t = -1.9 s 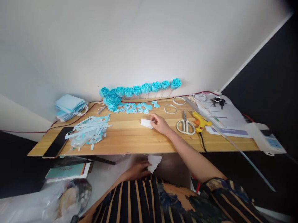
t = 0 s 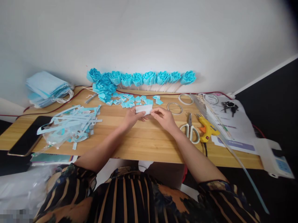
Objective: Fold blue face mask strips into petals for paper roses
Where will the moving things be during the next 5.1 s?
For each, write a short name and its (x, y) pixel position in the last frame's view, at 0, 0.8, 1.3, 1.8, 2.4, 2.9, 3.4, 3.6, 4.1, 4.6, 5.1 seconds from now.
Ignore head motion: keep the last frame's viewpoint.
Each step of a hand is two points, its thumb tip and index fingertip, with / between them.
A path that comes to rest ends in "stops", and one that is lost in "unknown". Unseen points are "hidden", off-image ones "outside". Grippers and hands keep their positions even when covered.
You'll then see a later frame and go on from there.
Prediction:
left hand: (148, 112)/(145, 109) (147, 110)/(147, 105) (146, 113)/(145, 103) (147, 112)/(144, 100) (149, 112)/(148, 116) (148, 112)/(145, 118) (146, 110)/(146, 113) (147, 110)/(146, 115) (147, 110)/(147, 112) (146, 109)/(145, 111) (148, 111)/(148, 115)
right hand: (151, 114)/(151, 114) (153, 111)/(154, 108) (154, 110)/(153, 104) (151, 115)/(149, 104) (151, 114)/(149, 105) (150, 115)/(149, 105) (152, 112)/(150, 103) (149, 116)/(149, 102) (150, 114)/(150, 103) (156, 113)/(151, 104) (150, 117)/(148, 118)

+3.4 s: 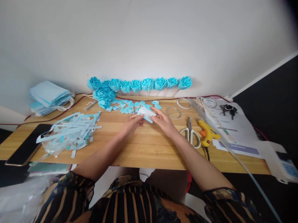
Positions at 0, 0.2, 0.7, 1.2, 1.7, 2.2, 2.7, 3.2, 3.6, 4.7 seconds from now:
right hand: (150, 117)/(148, 108) (148, 121)/(148, 107) (149, 119)/(149, 108) (155, 117)/(150, 109) (148, 122)/(147, 123) (151, 117)/(150, 111) (153, 117)/(150, 109) (148, 120)/(147, 121) (149, 118)/(150, 118) (150, 117)/(151, 118)

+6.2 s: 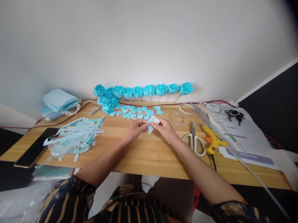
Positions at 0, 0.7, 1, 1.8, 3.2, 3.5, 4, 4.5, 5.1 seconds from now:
small white and blue face mask piece: (153, 123) (150, 125) (150, 125) (151, 127) (149, 129) (144, 120) (144, 121) (145, 118) (144, 116)
left hand: (151, 125)/(147, 127) (151, 125)/(147, 126) (150, 124)/(147, 125) (151, 126)/(148, 126) (150, 126)/(147, 130) (144, 119)/(144, 122) (144, 118)/(143, 122) (145, 120)/(142, 122) (145, 120)/(144, 119)
right hand: (150, 123)/(151, 123) (152, 123)/(151, 120) (154, 121)/(152, 118) (152, 122)/(153, 125) (153, 123)/(149, 121) (155, 124)/(146, 119) (149, 128)/(141, 124) (147, 126)/(144, 127) (147, 125)/(146, 126)

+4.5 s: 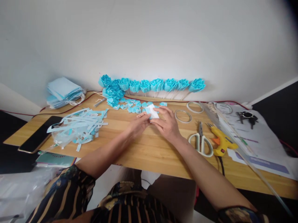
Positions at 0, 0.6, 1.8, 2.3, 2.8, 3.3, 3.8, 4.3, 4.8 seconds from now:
small white and blue face mask piece: (152, 112) (151, 110) (155, 112) (156, 114) (157, 115) (158, 121) (157, 121) (154, 122) (154, 121)
left hand: (153, 114)/(149, 117) (152, 114)/(151, 114) (159, 119)/(156, 119) (154, 116)/(151, 119) (155, 116)/(155, 121) (158, 121)/(155, 125) (158, 120)/(156, 124) (155, 117)/(153, 120) (155, 116)/(154, 120)
right hand: (154, 121)/(151, 122) (154, 120)/(152, 121) (159, 116)/(159, 109) (157, 119)/(154, 112) (156, 119)/(157, 116) (158, 117)/(159, 120) (158, 118)/(160, 121) (159, 121)/(155, 120) (159, 120)/(155, 119)

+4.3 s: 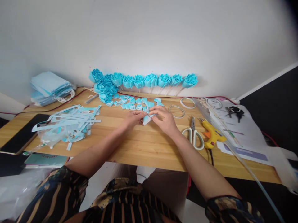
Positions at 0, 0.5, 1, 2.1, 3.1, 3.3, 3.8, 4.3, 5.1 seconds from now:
small white and blue face mask piece: (148, 118) (147, 116) (148, 117) (150, 117) (151, 115) (147, 110) (148, 109) (149, 110) (150, 115)
right hand: (153, 116)/(148, 116) (153, 115)/(149, 115) (154, 110)/(151, 114) (152, 114)/(154, 116) (154, 112)/(154, 113) (156, 114)/(151, 108) (150, 115)/(151, 115) (152, 113)/(153, 113) (151, 116)/(148, 110)

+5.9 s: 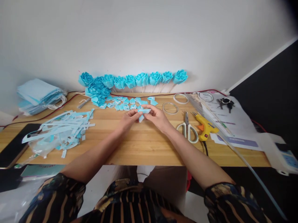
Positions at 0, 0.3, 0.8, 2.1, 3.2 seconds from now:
right hand: (143, 115)/(141, 107) (144, 113)/(141, 109) (147, 109)/(145, 110) (142, 114)/(137, 116) (141, 114)/(142, 108)

